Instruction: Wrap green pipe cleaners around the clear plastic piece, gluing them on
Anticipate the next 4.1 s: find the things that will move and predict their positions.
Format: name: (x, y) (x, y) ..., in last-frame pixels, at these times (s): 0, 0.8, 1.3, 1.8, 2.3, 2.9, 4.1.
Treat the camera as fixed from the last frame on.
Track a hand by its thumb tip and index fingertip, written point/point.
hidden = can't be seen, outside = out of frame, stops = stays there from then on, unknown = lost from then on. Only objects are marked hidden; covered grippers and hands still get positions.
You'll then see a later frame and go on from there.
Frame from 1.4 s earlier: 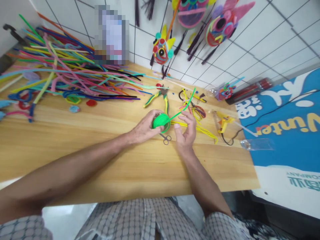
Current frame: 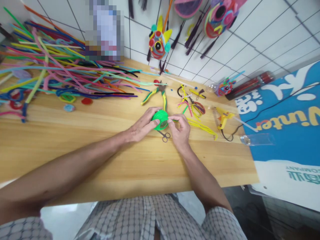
yellow hot glue gun: (223, 117) (223, 117) (223, 117) (225, 117) (209, 107) (187, 114) (185, 114)
right hand: (169, 119)/(167, 120) (170, 119)/(167, 118) (180, 120)/(178, 117) (220, 122)/(226, 120) (199, 112)/(205, 110) (180, 120)/(185, 117) (181, 120)/(184, 119)

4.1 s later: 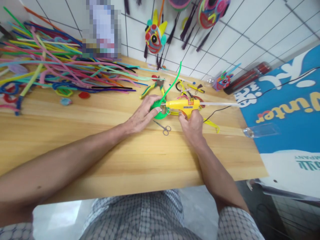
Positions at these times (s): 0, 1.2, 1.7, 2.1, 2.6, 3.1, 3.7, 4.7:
yellow hot glue gun: (185, 105) (186, 106) (186, 106) (221, 93) (226, 111) (224, 113) stops
left hand: (161, 109)/(163, 98) (160, 110)/(164, 98) (161, 110)/(164, 98) (161, 110)/(164, 101) (162, 111)/(164, 102) (162, 111)/(166, 102) (163, 111)/(167, 103) (164, 114)/(168, 105)
right hand: (181, 113)/(184, 111) (183, 113)/(184, 112) (183, 114)/(184, 113) (210, 100)/(214, 98) (221, 114)/(225, 113) (191, 108)/(188, 102) (170, 103)/(169, 104) (167, 104)/(170, 108)

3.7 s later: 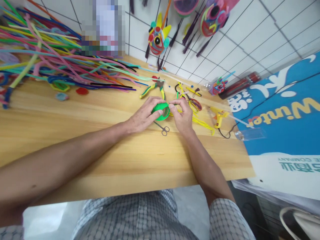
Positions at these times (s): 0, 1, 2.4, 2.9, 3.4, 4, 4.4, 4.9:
left hand: (164, 112)/(167, 104) (164, 115)/(168, 106) (166, 114)/(166, 110) (165, 116)/(168, 111) (165, 118)/(168, 110) (164, 119)/(168, 105) (165, 122)/(168, 106) (165, 122)/(168, 106)
right hand: (170, 104)/(169, 105) (167, 105)/(169, 109) (167, 111)/(168, 113) stops

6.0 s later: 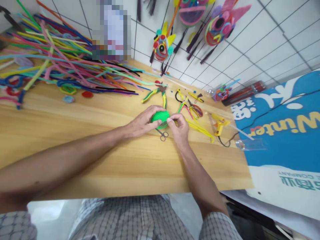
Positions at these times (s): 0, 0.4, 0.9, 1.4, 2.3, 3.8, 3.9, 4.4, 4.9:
clear plastic piece wrapped in green pipe cleaner: (161, 119) (161, 119) (160, 120) (160, 118) (160, 119) (162, 121) (163, 121) (187, 97) (229, 88)
left hand: (162, 122)/(166, 112) (163, 123)/(167, 114) (162, 123)/(167, 115) (161, 121)/(164, 111) (164, 122)/(161, 110) (158, 114)/(163, 112) (157, 112)/(163, 112) (159, 93)/(166, 92) (185, 117)/(186, 114)
right hand: (168, 118)/(169, 120) (168, 119)/(169, 121) (167, 120)/(169, 122) (169, 118)/(169, 121) (167, 118)/(167, 121) (165, 121)/(164, 111) (165, 121)/(163, 110) (197, 90)/(189, 87) (256, 72)/(228, 77)

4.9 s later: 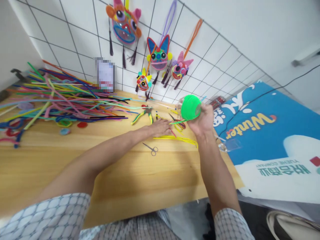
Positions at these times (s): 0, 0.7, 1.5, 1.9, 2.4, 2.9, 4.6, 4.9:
clear plastic piece wrapped in green pipe cleaner: (190, 108) (205, 120) (168, 137) (168, 140) (169, 139) (177, 135) (204, 134) (225, 141)
short pink pipe cleaner scrap: (173, 131) (167, 126) (157, 118) stops
right hand: (200, 98)/(188, 101) (216, 112)/(202, 104) (173, 129)/(162, 130) (172, 132)/(163, 133) (174, 132)/(168, 131) (184, 129)/(176, 127) (211, 129)/(200, 122) (231, 134)/(219, 121)

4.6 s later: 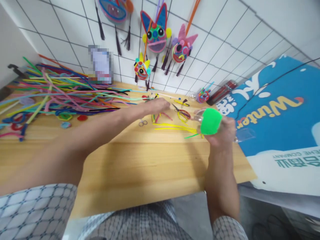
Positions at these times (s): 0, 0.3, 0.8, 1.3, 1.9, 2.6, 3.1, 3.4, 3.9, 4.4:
clear plastic piece wrapped in green pipe cleaner: (210, 121) (236, 128) (221, 129) (222, 129) (218, 134) (262, 147) (163, 132) (149, 134) (149, 135) (149, 139)
yellow and black pipe cleaner scrap: (158, 100) (158, 100) (158, 100) (158, 100) (158, 100) (165, 107) (156, 99) stops
left hand: (173, 111)/(168, 109) (183, 104)/(182, 105) (196, 123)/(183, 126) unknown
right hand: (219, 115)/(206, 108) (244, 119)/(228, 105) (230, 121)/(216, 111) (231, 122)/(220, 118) (223, 124)/(209, 122) (276, 138)/(249, 129) (164, 122)/(157, 124) (149, 125)/(147, 124) (150, 125)/(150, 130) (151, 126)/(153, 124)

